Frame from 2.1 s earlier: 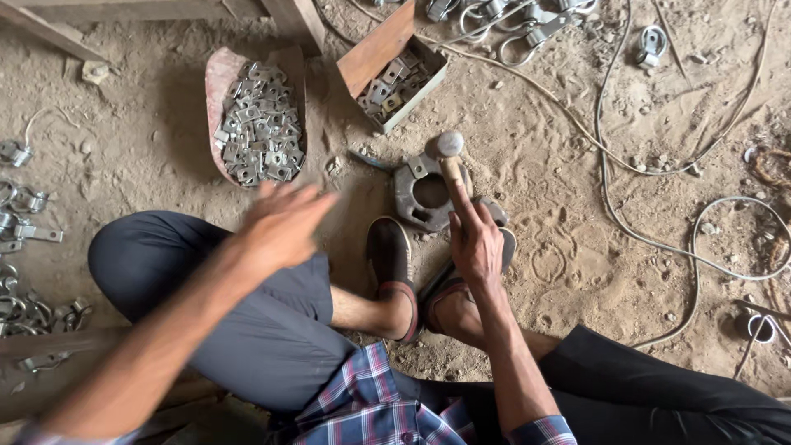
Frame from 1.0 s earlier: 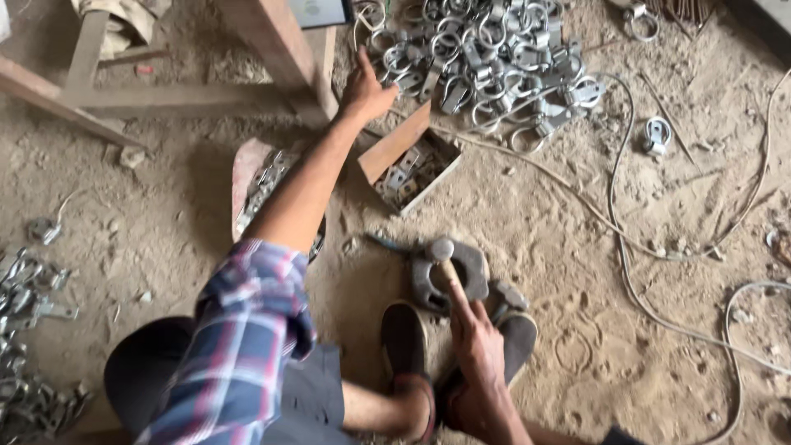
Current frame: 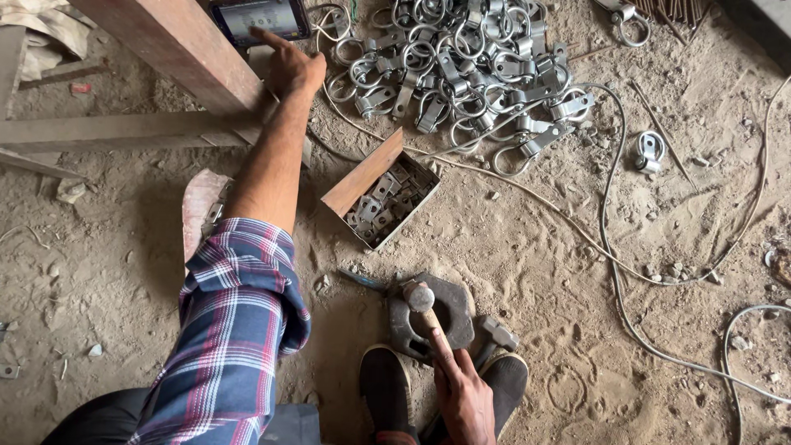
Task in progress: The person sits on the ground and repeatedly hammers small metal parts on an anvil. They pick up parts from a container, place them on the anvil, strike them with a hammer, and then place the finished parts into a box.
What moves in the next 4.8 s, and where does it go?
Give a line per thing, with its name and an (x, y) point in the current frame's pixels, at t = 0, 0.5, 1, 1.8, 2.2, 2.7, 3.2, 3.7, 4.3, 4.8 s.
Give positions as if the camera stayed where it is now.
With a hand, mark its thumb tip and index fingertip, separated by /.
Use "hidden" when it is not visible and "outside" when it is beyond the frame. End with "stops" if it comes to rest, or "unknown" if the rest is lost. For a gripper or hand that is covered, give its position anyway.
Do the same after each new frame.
hammer with wooden handle: (430, 323) (431, 322) (433, 321) (435, 323) (432, 305) (468, 342) (409, 366) (436, 365) stops
left hand: (314, 58)/(245, 29) (312, 55)/(245, 28) (314, 54)/(246, 30) (337, 74)/(277, 39) (394, 223)/(389, 188) (366, 407)/(371, 371) outside outside (491, 389)/(557, 393) outside
right hand: (436, 368)/(440, 328) (438, 367)/(441, 326) (438, 367)/(441, 326) (437, 367)/(440, 328) (438, 354)/(452, 313) (463, 388)/(477, 353) (425, 391)/(427, 370) (591, 401)/(610, 385) outside unknown

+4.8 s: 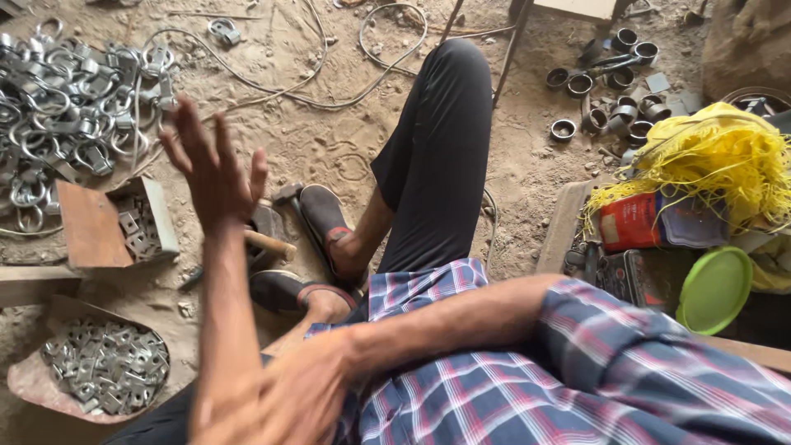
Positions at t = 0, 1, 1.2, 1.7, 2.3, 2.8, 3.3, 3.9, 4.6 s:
left hand: (251, 151)/(209, 112) (235, 373)/(169, 352) (263, 340)/(223, 297) (283, 299)/(243, 264) (241, 293)/(245, 246) (253, 265)/(224, 235) (253, 242)/(232, 199) (245, 234)/(213, 214) (162, 255)/(158, 249)

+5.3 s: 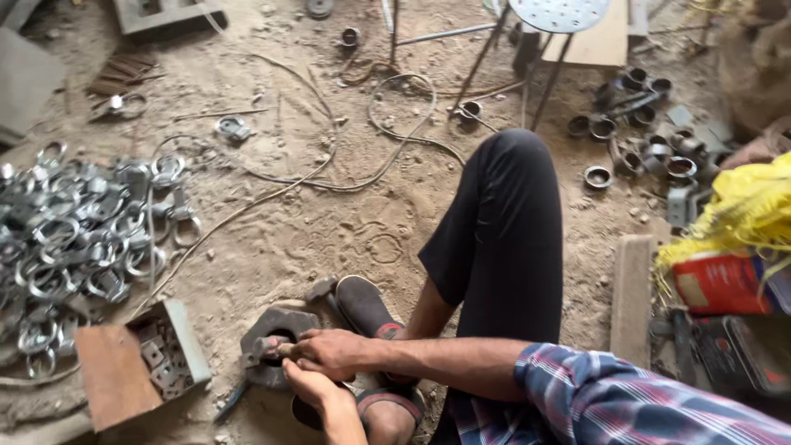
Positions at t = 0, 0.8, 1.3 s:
left hand: (281, 361)/(294, 340) (271, 369)/(275, 353) (286, 362)/(284, 353)
right hand: (299, 368)/(292, 354) (282, 380)/(272, 362) (311, 374)/(298, 359)

